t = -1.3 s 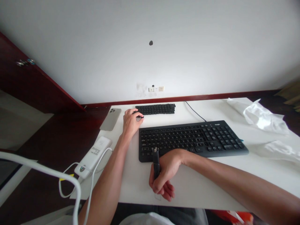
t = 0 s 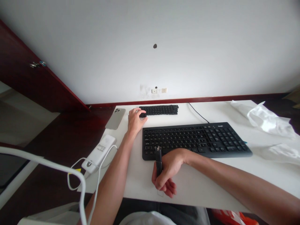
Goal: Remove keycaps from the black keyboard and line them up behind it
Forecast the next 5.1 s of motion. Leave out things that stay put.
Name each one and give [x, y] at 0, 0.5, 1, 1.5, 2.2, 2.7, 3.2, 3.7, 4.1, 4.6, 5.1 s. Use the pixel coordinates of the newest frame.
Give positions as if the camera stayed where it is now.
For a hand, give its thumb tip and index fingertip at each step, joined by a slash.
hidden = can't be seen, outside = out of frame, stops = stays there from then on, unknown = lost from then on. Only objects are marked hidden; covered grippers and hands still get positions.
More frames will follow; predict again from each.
black keycap puller: [159, 164] [175, 122] [183, 134] [176, 132] [172, 134] [174, 139] [172, 141] [176, 148] [179, 143] [178, 137] [178, 135]
left hand: [146, 117]/[146, 113] [145, 115]/[147, 113] [156, 120]/[158, 122] [161, 160]/[160, 150] [161, 159]/[160, 151] [161, 159]/[161, 148] [163, 156]/[161, 149] [161, 154]/[163, 150] [161, 154]/[162, 153] [162, 155]/[163, 141] [162, 155]/[163, 141]
right hand: [159, 197]/[165, 190] [161, 136]/[161, 137] [168, 140]/[168, 139] [165, 143]/[165, 141] [161, 146]/[163, 146] [162, 148]/[166, 152] [162, 146]/[168, 154] [160, 151]/[164, 153] [164, 150]/[165, 158] [161, 143]/[165, 152] [162, 141]/[165, 148]

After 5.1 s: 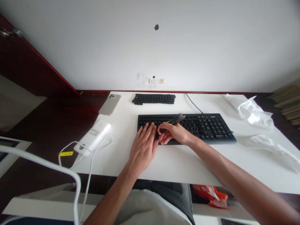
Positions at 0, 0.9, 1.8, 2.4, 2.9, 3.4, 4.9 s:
black keycap puller: [173, 122] [174, 133] [173, 136] [176, 134] [177, 128] [175, 121] [175, 137]
left hand: [157, 141]/[158, 127] [157, 140]/[158, 137] [159, 145]/[156, 137] [158, 144]/[158, 135] [157, 140]/[159, 135] [157, 140]/[161, 129] [158, 139]/[159, 137]
right hand: [158, 128]/[159, 134] [160, 135]/[163, 143] [161, 138]/[167, 144] [162, 136]/[170, 145] [161, 131]/[163, 142] [161, 127]/[162, 136] [162, 134]/[167, 146]

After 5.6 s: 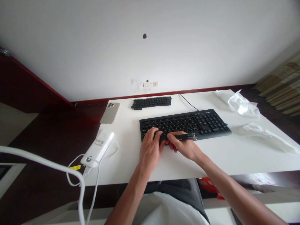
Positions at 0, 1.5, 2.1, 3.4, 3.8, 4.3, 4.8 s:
black keycap puller: [181, 137] [179, 132] [178, 132] [187, 134] [184, 130] [177, 126] [165, 124]
left hand: [163, 141]/[163, 133] [163, 139]/[164, 133] [163, 135]/[163, 124] [158, 141]/[159, 138] [159, 144]/[158, 138] [160, 147]/[158, 138] [160, 147]/[157, 137]
right hand: [167, 134]/[171, 147] [165, 134]/[170, 143] [164, 131]/[169, 140] [172, 128]/[178, 138] [169, 125]/[166, 126] [165, 132]/[164, 134] [160, 135]/[161, 137]

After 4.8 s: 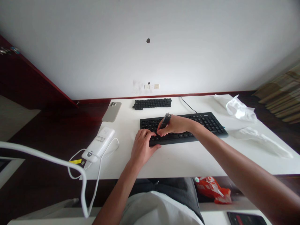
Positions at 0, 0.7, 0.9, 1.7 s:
black keycap puller: [164, 124] [169, 145] [168, 142] [174, 130]
left hand: [159, 146]/[156, 136] [158, 142]/[158, 134] [159, 141]/[161, 130] [162, 139]/[168, 130]
right hand: [159, 134]/[160, 136] [164, 148]/[162, 149] [162, 147]/[159, 147] [164, 137]/[165, 143]

